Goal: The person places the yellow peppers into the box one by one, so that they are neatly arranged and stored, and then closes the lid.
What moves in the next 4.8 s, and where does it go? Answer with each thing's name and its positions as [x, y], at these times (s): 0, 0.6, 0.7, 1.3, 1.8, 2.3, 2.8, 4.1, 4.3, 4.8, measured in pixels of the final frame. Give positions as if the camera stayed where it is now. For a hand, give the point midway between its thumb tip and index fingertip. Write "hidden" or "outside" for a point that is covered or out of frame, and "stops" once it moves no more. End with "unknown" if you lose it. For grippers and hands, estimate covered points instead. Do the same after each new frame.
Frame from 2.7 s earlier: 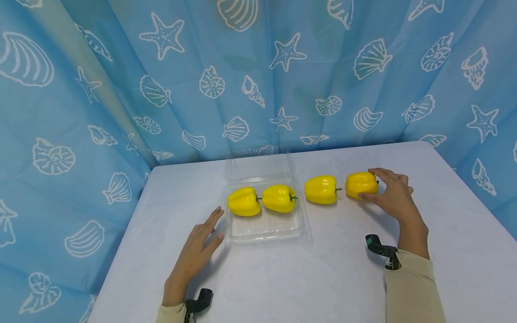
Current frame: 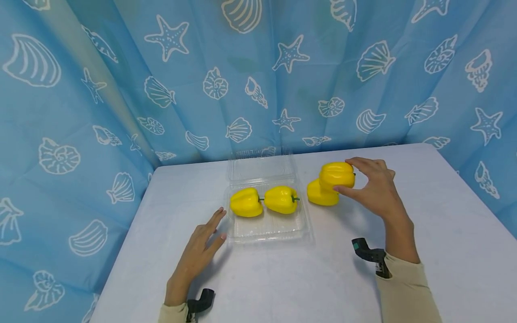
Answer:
yellow bell pepper: [337, 176] [321, 179] [317, 179] [302, 184] [286, 191] [273, 198] [257, 207] [246, 220] stops
right hand: [341, 173] [324, 177] [321, 177] [306, 183] [292, 191] [279, 195] [263, 205] [251, 217] stops

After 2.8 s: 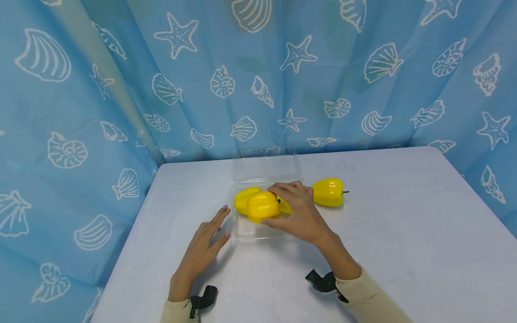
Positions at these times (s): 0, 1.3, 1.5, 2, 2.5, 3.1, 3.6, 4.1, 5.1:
yellow bell pepper: [263, 206] [250, 219] stops
right hand: [268, 204] [255, 216] [255, 217] [255, 218] [256, 219] [262, 210] [283, 193] [302, 183] [329, 178]

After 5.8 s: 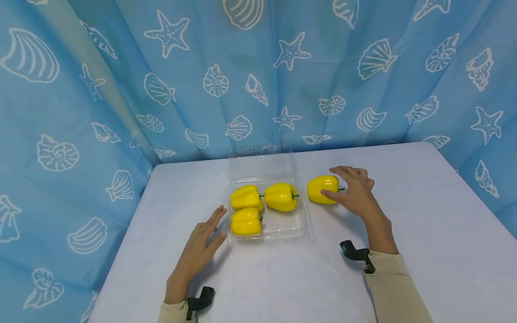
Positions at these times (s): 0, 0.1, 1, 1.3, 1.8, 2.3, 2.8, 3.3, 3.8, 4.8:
yellow bell pepper: [323, 189] [323, 189] [325, 189] [326, 186] [326, 182] [322, 181] [314, 183] [309, 184] [299, 189] [286, 200]
right hand: [328, 180] [327, 181] [329, 184] [332, 182] [333, 178] [329, 177] [321, 179] [315, 180] [306, 185] [293, 196]

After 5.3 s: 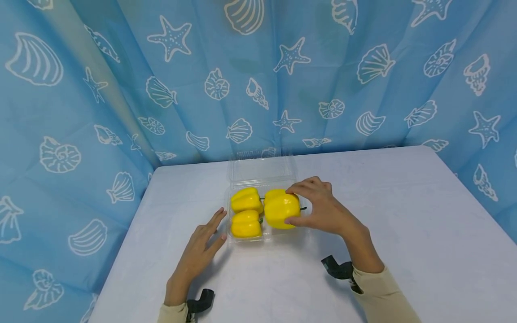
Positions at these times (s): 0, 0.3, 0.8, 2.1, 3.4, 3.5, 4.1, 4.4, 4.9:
right hand: [288, 206] [286, 210] [285, 211] [292, 214] [308, 179] [307, 177] [302, 171] stops

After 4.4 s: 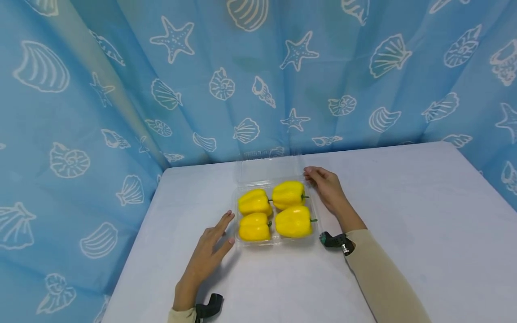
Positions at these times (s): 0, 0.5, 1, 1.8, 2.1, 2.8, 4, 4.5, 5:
clear plastic box lid: [270, 166] [270, 160] [269, 154] [270, 155] [272, 161] [272, 185] [273, 201] stops
right hand: [308, 168] [307, 170] [309, 168] [310, 173] [312, 175] [313, 180] [313, 182] [312, 182] [317, 184]

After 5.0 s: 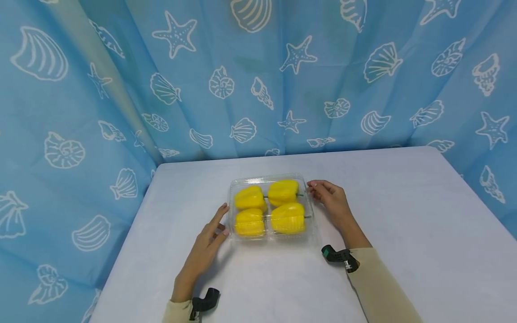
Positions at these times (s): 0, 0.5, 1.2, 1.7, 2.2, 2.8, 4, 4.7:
right hand: [312, 183] [314, 191] [316, 201] [317, 209] [317, 215] [317, 221] [314, 233] [317, 214]

